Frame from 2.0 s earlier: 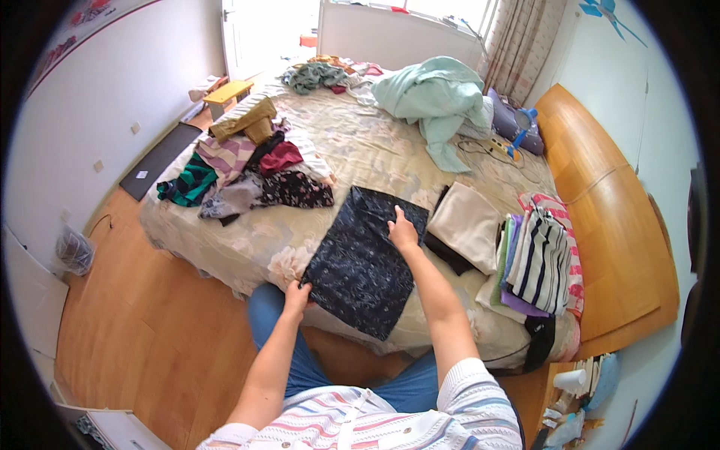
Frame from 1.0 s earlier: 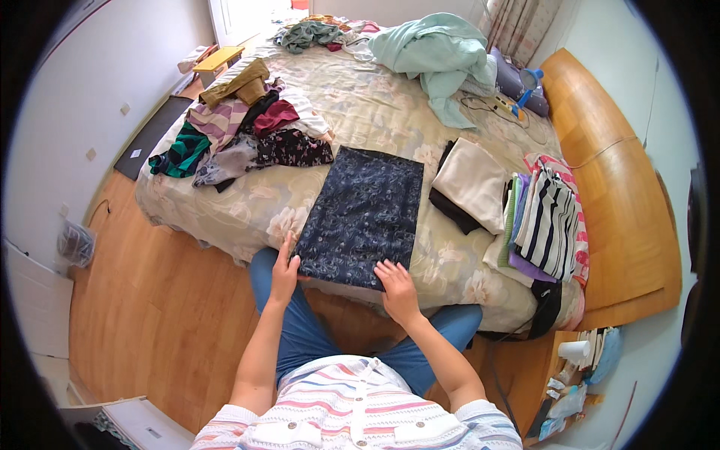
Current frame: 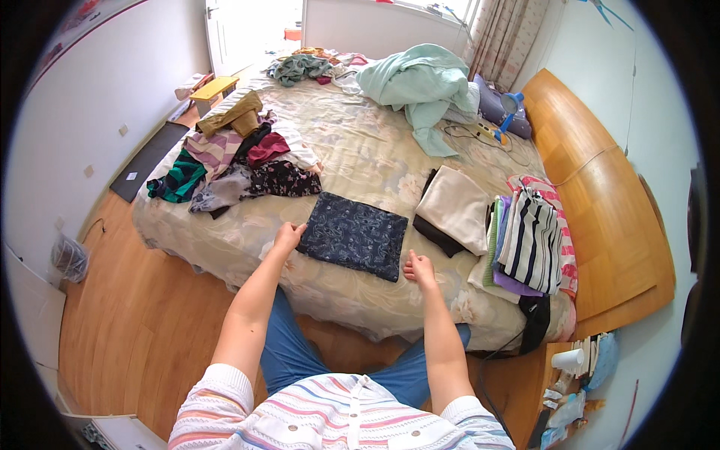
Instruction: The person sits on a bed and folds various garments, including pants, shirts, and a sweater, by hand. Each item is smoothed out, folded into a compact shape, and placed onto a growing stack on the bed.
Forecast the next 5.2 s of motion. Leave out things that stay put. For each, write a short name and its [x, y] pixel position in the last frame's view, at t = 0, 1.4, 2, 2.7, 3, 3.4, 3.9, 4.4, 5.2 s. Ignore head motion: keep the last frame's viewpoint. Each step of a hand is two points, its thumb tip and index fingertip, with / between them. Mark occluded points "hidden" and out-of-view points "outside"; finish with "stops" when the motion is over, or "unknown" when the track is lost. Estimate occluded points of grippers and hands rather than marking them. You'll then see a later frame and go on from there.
dark navy patterned garment: [353, 235] [462, 197] [450, 202] stops
left hand: [307, 225]/[296, 226] [433, 169]/[429, 148] [345, 286]/[356, 277] [334, 353]/[335, 351] [338, 343]/[343, 336] [279, 209]/[285, 195] [266, 167]/[262, 159] [251, 152]/[248, 148] [232, 159]/[231, 156]
right hand: [410, 248]/[408, 260] [497, 216]/[500, 204] [412, 286]/[418, 273] [381, 269]/[381, 255] [382, 271]/[382, 257] [379, 271]/[380, 257] stops

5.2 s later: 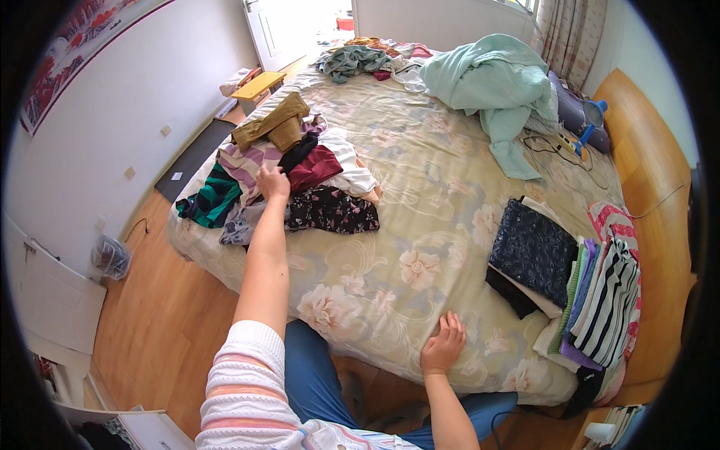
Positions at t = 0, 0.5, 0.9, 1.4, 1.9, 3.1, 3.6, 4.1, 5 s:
purple and cream striped T-shirt: [248, 163] [258, 164] [264, 126] [432, 201] [338, 415] [419, 284] [395, 309] [395, 324] [401, 296]
left hand: [276, 176]/[274, 171] [267, 190]/[262, 185] [268, 97]/[276, 98] outside [130, 422]/[197, 420] [272, 249]/[291, 228] [295, 341]/[301, 338] [301, 350]/[302, 350] [334, 230]/[334, 230]
right hand: [436, 337]/[442, 318] [439, 339]/[445, 320] [436, 335]/[442, 318] [436, 330]/[442, 314] [460, 428]/[462, 407] [567, 353]/[558, 343] [467, 398]/[470, 396] [476, 399]/[472, 392] [479, 281]/[479, 283]

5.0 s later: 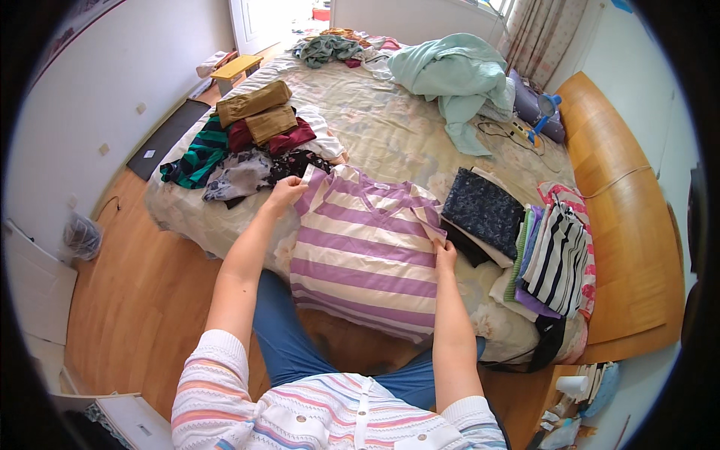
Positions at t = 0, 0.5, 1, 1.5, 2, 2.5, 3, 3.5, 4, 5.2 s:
purple and cream striped T-shirt: [368, 250] [366, 249] [367, 252] [370, 252] [357, 254] [355, 253] [365, 252] [369, 255] [367, 276] [376, 237]
left hand: [311, 186]/[309, 187] [282, 194]/[278, 193] [327, 212]/[329, 203] [310, 231]/[314, 222] [310, 232]/[314, 224] [307, 234]/[311, 217] [295, 243]/[295, 228] [310, 295]/[308, 289] [287, 313]/[290, 312] [294, 209]/[294, 202]
right hand: [438, 239]/[438, 241] [442, 236]/[441, 236] [439, 237]/[437, 239] [436, 260]/[437, 252] [337, 181]/[347, 176] [343, 163]/[337, 164] [429, 308]/[436, 298] [419, 331]/[421, 324] [440, 345]/[436, 350] [470, 248]/[464, 246]

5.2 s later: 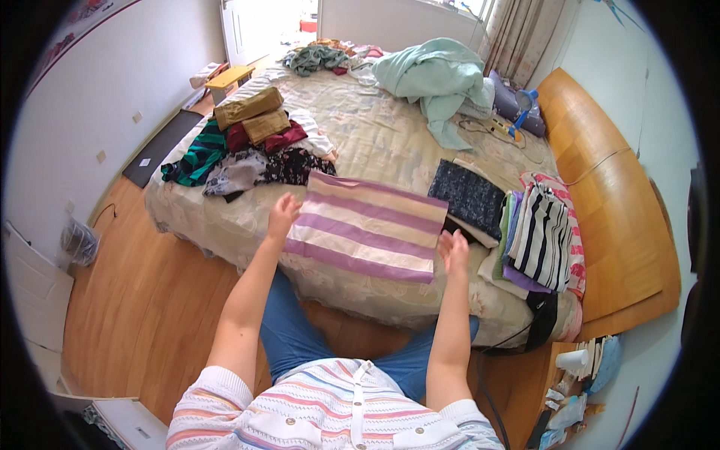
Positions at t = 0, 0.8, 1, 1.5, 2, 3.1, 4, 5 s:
purple and cream striped T-shirt: [366, 226] [362, 231] [359, 244] [354, 261] [343, 269] [375, 269] [364, 244] [485, 177]
left hand: [289, 202]/[289, 196] [283, 238]/[280, 240] [278, 261]/[282, 261] [337, 296]/[335, 289] [321, 312]/[314, 301] [309, 239]/[306, 236] [318, 283]/[320, 268] [447, 161]/[447, 156]
right hand: [455, 233]/[449, 232] [420, 267]/[424, 271] [417, 285]/[417, 290] [415, 281]/[419, 281] [358, 243]/[373, 246] [445, 220]/[450, 228] [416, 265]/[419, 253] [526, 199]/[529, 201]

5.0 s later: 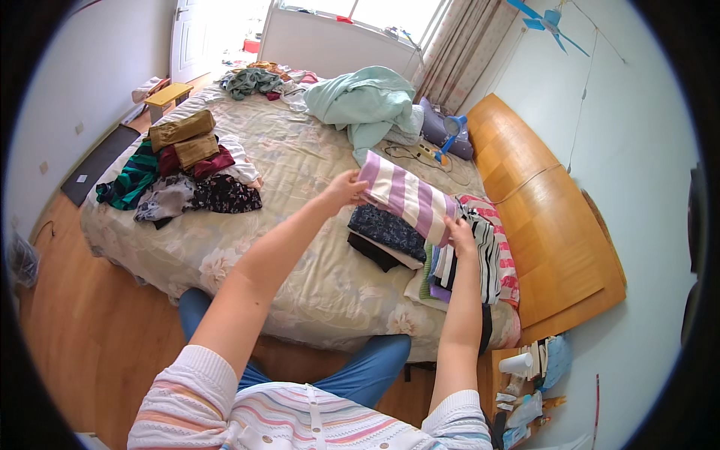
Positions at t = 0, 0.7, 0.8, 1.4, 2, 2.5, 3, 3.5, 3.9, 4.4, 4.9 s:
purple and cream striped T-shirt: [407, 198] [400, 220] stops
white buttoned short-sleeve top: [240, 161] [240, 161] [240, 161] [240, 161] [240, 161] [240, 161] [240, 161] [240, 161] [236, 158] [323, 60] [268, 218]
left hand: [368, 184]/[368, 179] [289, 323]/[300, 306] [289, 326]/[301, 308] [230, 261]/[234, 251] [214, 175]/[207, 159] [221, 167]/[224, 163] [221, 176]/[219, 176] [229, 185]/[229, 184] [228, 156]/[225, 157] outside [255, 52]/[261, 58]
right hand: [450, 217]/[453, 218] [351, 295]/[353, 281] [352, 294]/[354, 281] [305, 272]/[309, 260] [303, 276]/[304, 262] [303, 277]/[304, 263] [297, 275]/[300, 262] [298, 275]/[300, 263] [299, 275]/[301, 263] [304, 262]/[305, 253] [393, 235]/[377, 218]

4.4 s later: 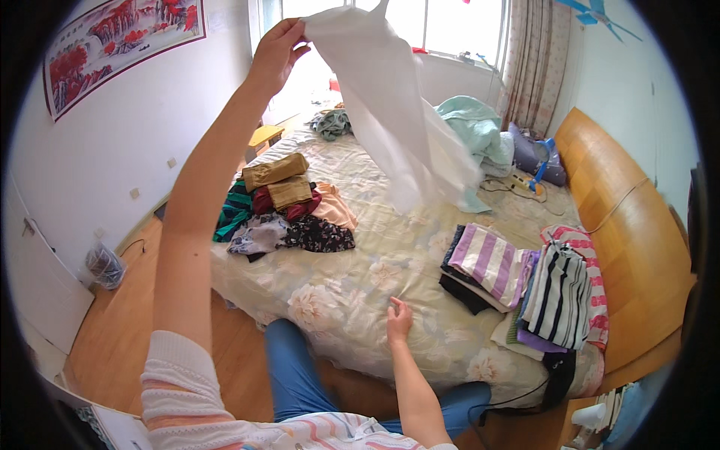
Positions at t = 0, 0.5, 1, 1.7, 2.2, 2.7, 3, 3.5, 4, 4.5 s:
white buttoned short-sleeve top: [394, 112] [354, 266] [323, 203] [341, 267] [370, 270] [380, 296] [400, 178] [375, 295] [373, 316] [378, 303]
left hand: [307, 23]/[314, 21] [329, 110]/[336, 116] [339, 134]/[343, 138] [325, 190]/[326, 176] [248, 210]/[246, 199] [298, 180]/[296, 176] [277, 133]/[287, 128] [296, 322]/[303, 320] [291, 359]/[293, 358] [350, 313]/[353, 301]
right hand: [394, 305]/[397, 297] [478, 283]/[463, 266] [364, 279]/[366, 255] [451, 211]/[446, 208] [564, 265]/[575, 237] [497, 195]/[494, 197] [529, 179]/[528, 172] [435, 368]/[430, 356] [423, 404]/[421, 397] [402, 339]/[408, 325]

